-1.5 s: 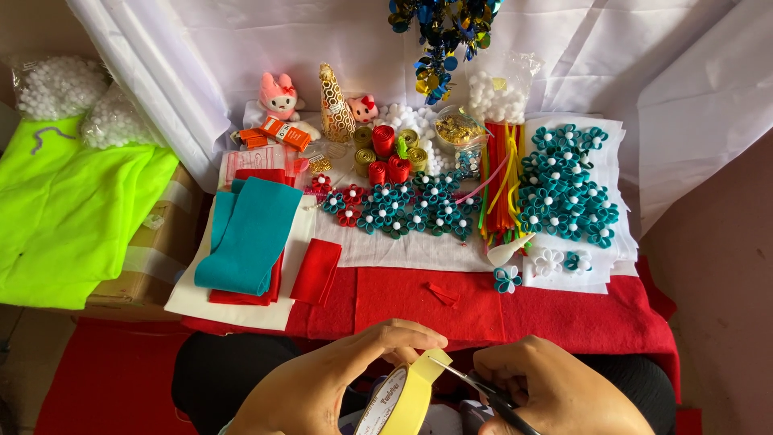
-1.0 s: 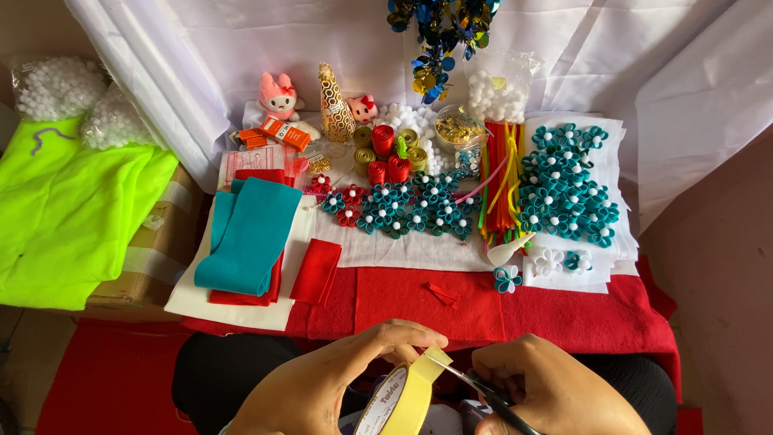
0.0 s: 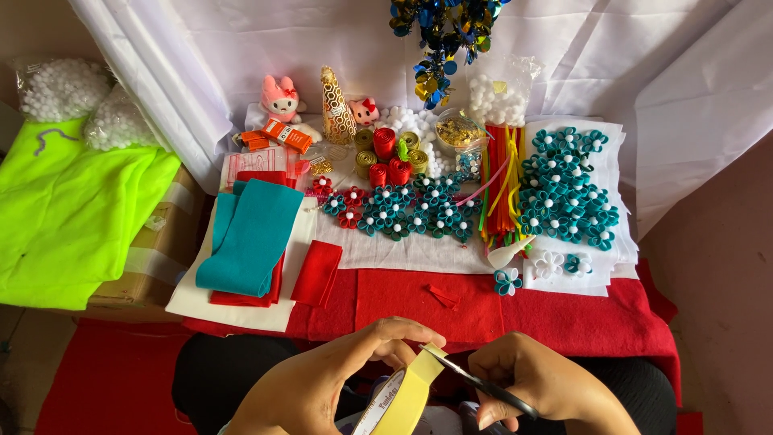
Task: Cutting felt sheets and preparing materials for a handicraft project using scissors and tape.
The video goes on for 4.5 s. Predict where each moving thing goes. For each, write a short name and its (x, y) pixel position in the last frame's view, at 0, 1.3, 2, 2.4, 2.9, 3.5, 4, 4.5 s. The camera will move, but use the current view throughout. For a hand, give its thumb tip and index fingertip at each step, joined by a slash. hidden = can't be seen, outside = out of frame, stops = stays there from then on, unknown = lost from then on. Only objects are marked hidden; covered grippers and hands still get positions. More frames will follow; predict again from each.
roll of yellow double-sided tape: (394, 405) (382, 408) (386, 365) (383, 295) stops
black-handled scissors: (481, 384) (508, 308) (513, 302) (504, 304) (467, 322) (460, 328) stops
small snippet of yellow tape: hidden (431, 309) (447, 306) (446, 307) (430, 318) stops
left hand: outside/(428, 344) outside/(409, 320) (389, 418)/(412, 286) (398, 315)/(403, 256) (423, 331)/(428, 309) (424, 335)/(429, 322) stops
right hand: (477, 423)/(494, 411) (495, 351)/(461, 320) (464, 308)/(467, 304) (462, 311)/(468, 304) (440, 329)/(449, 322) (434, 335)/(444, 321) stops

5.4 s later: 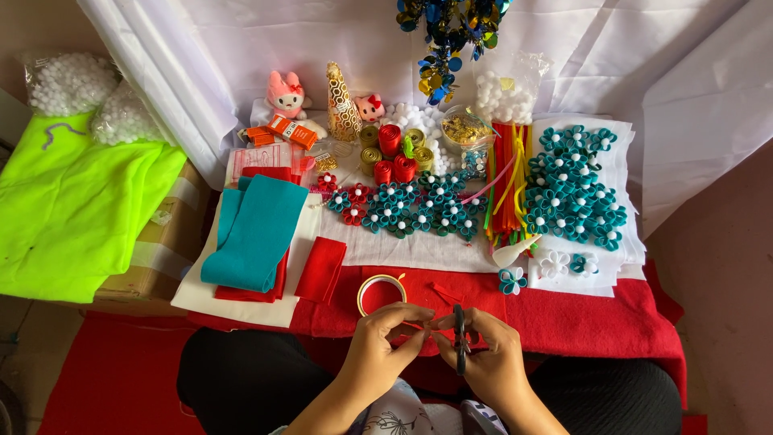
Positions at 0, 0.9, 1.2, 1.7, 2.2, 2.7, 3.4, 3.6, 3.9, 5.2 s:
roll of yellow double-sided tape: (382, 297) (382, 297) (382, 297) (382, 297) (382, 297) (382, 297) (379, 299) (381, 299) (394, 306) (412, 405)
black-handled scissors: (460, 335) (455, 338) (461, 335) (471, 334) (469, 333) (488, 326) (477, 299) (455, 304) (469, 312) (493, 401)
left hand: (422, 339)/(433, 317) (421, 333)/(417, 302) (409, 323)/(407, 306) (308, 283)/(307, 275) (292, 276)/(293, 269) (292, 280)/(293, 266) (381, 310)/(376, 287) (397, 334)/(399, 278) (406, 338)/(408, 283) (396, 431)/(445, 372)
right hand: (436, 343)/(441, 327) (432, 346)/(441, 330) (438, 342)/(450, 326) (448, 339)/(454, 324) (447, 339)/(451, 325) (458, 328)/(466, 317) (463, 308)/(478, 289) (439, 318)/(455, 297) (456, 325)/(454, 300) outside/(526, 432)

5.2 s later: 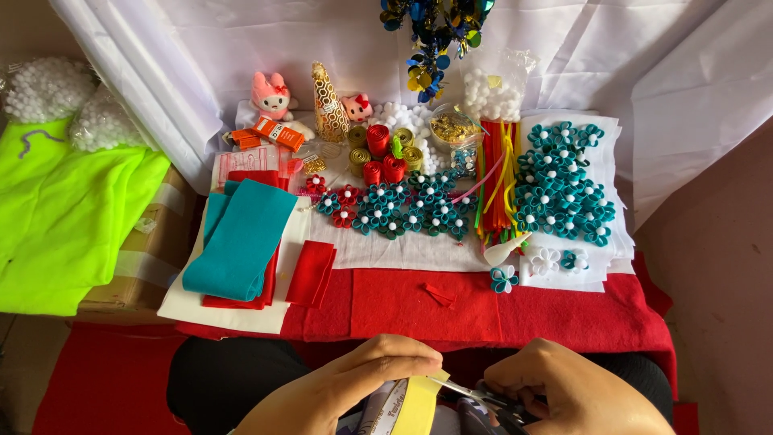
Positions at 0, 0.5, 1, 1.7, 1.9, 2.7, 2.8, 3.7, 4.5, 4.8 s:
roll of yellow double-sided tape: (402, 410) (406, 406) (406, 407) (407, 408) (407, 408) (405, 407) (405, 407) (403, 406) (378, 350) (359, 302)
black-handled scissors: (486, 400) (483, 399) (483, 399) (483, 400) (483, 400) (483, 400) (482, 400) (482, 395) (470, 328) (466, 318)
left hand: (389, 434)/(436, 374) outside/(438, 364) outside/(436, 365) outside/(437, 369) outside/(437, 371) outside/(434, 369) outside/(434, 368) outside/(432, 364) (379, 418)/(395, 304) (368, 328)/(370, 256)
right hand: outside/(519, 429) outside/(516, 434) outside/(510, 431) (504, 434)/(500, 432) (505, 433)/(499, 432) (495, 431)/outside (493, 428)/outside (492, 420)/(504, 433) (469, 368)/(481, 341) (464, 347)/(475, 328)

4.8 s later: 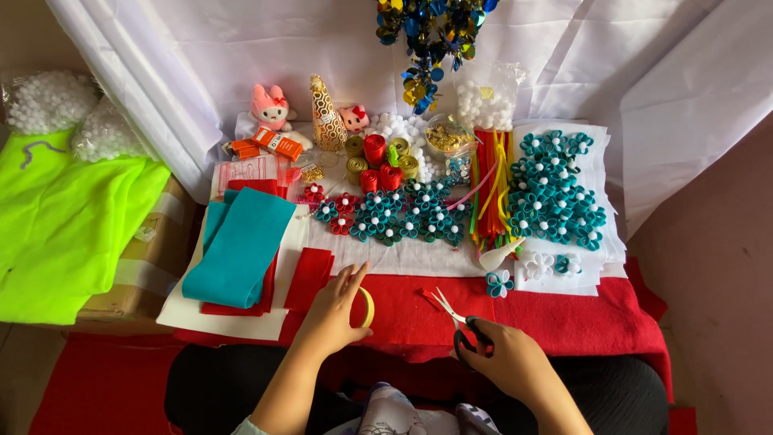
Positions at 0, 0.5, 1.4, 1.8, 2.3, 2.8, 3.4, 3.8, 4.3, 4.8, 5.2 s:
black-handled scissors: (463, 324) (491, 299) (482, 322) (439, 357) (428, 360) (426, 357) (426, 356) (426, 356) (429, 353) (465, 301) (464, 298)
narrow snippet of yellow tape: hidden (430, 304) (424, 318) (412, 305) (412, 307) (413, 309) (412, 308) (411, 308) (407, 309) (391, 296) (398, 298)
left hand: (366, 335)/(367, 263) (391, 372)/(403, 276) (414, 330)/(414, 325) (402, 319)/(402, 315) (402, 320)/(406, 312) (401, 320)/(405, 313) (400, 318)/(405, 311) (400, 319)/(405, 311) (400, 318)/(405, 313) (381, 304)/(388, 302) (388, 305)/(397, 303)
right hand: (462, 353)/(472, 333) (448, 321)/(454, 295) (441, 334)/(446, 317) (425, 381)/(422, 363) (416, 381)/(421, 387) (416, 381)/(421, 386) (416, 379)/(422, 385) (414, 379)/(423, 385) (415, 373)/(427, 384) (468, 325)/(485, 299) (463, 308)/(466, 302)

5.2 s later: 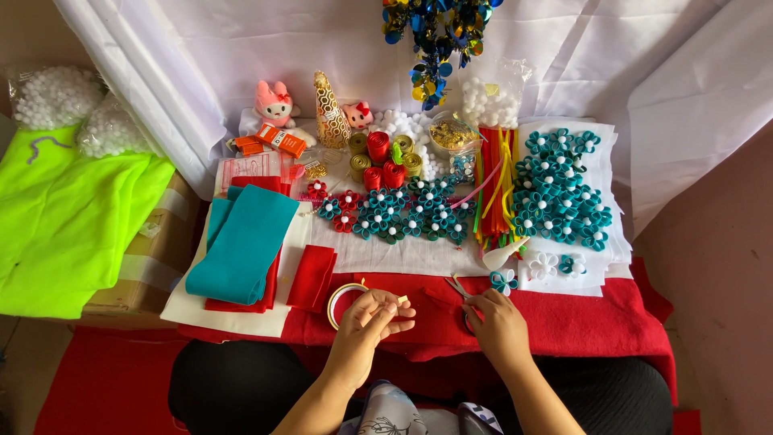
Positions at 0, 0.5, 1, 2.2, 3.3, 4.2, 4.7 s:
thin red felt strip: (437, 297) (437, 297) (428, 308) (423, 331) (420, 330) stops
left hand: (392, 307)/(401, 305) (396, 312)/(404, 307) (417, 337)/(413, 306) (411, 338)/(396, 303) (412, 340)/(399, 303) (408, 339)/(396, 304) (412, 344)/(398, 301)
right hand: (467, 310)/(470, 304) (452, 308)/(455, 304) (440, 320)/(436, 309) (434, 341)/(439, 318) (433, 346)/(431, 333) stops

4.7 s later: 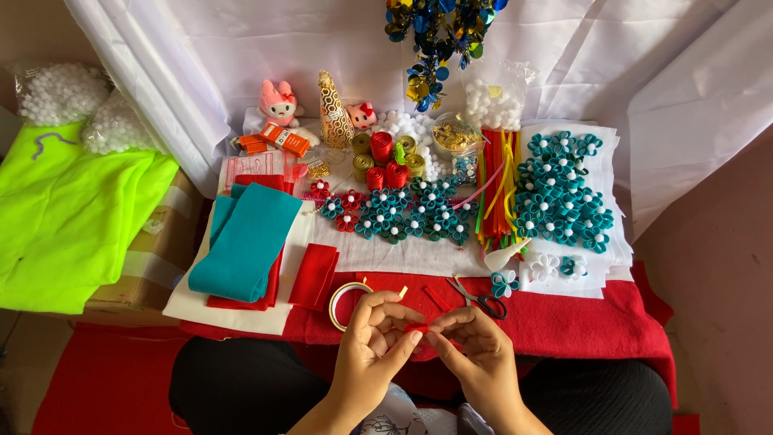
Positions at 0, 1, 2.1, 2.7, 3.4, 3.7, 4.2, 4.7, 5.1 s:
thin red felt strip: (420, 329) (426, 327) (421, 331) (417, 330) (404, 323) (403, 322) (400, 320) (403, 326) (402, 326)
narrow snippet of yellow tape: (403, 291) hidden hidden hidden hidden hidden (423, 320) (416, 328) (413, 327)
left hand: (416, 341)/(402, 298) (426, 359)/(422, 313) (414, 341)/(415, 332) (411, 342)/(404, 332) (405, 331)/(405, 318) (403, 330)/(402, 320) (402, 332)/(400, 316) (407, 333)/(406, 324) (407, 335)/(408, 323)
right hand: (433, 341)/(438, 328) (433, 312)/(432, 311) (428, 342)/(437, 292) (429, 344)/(439, 294) (430, 350)/(448, 302) (423, 357)/(439, 311) (429, 356)/(424, 320) (429, 352)/(415, 328) (430, 349)/(416, 328)

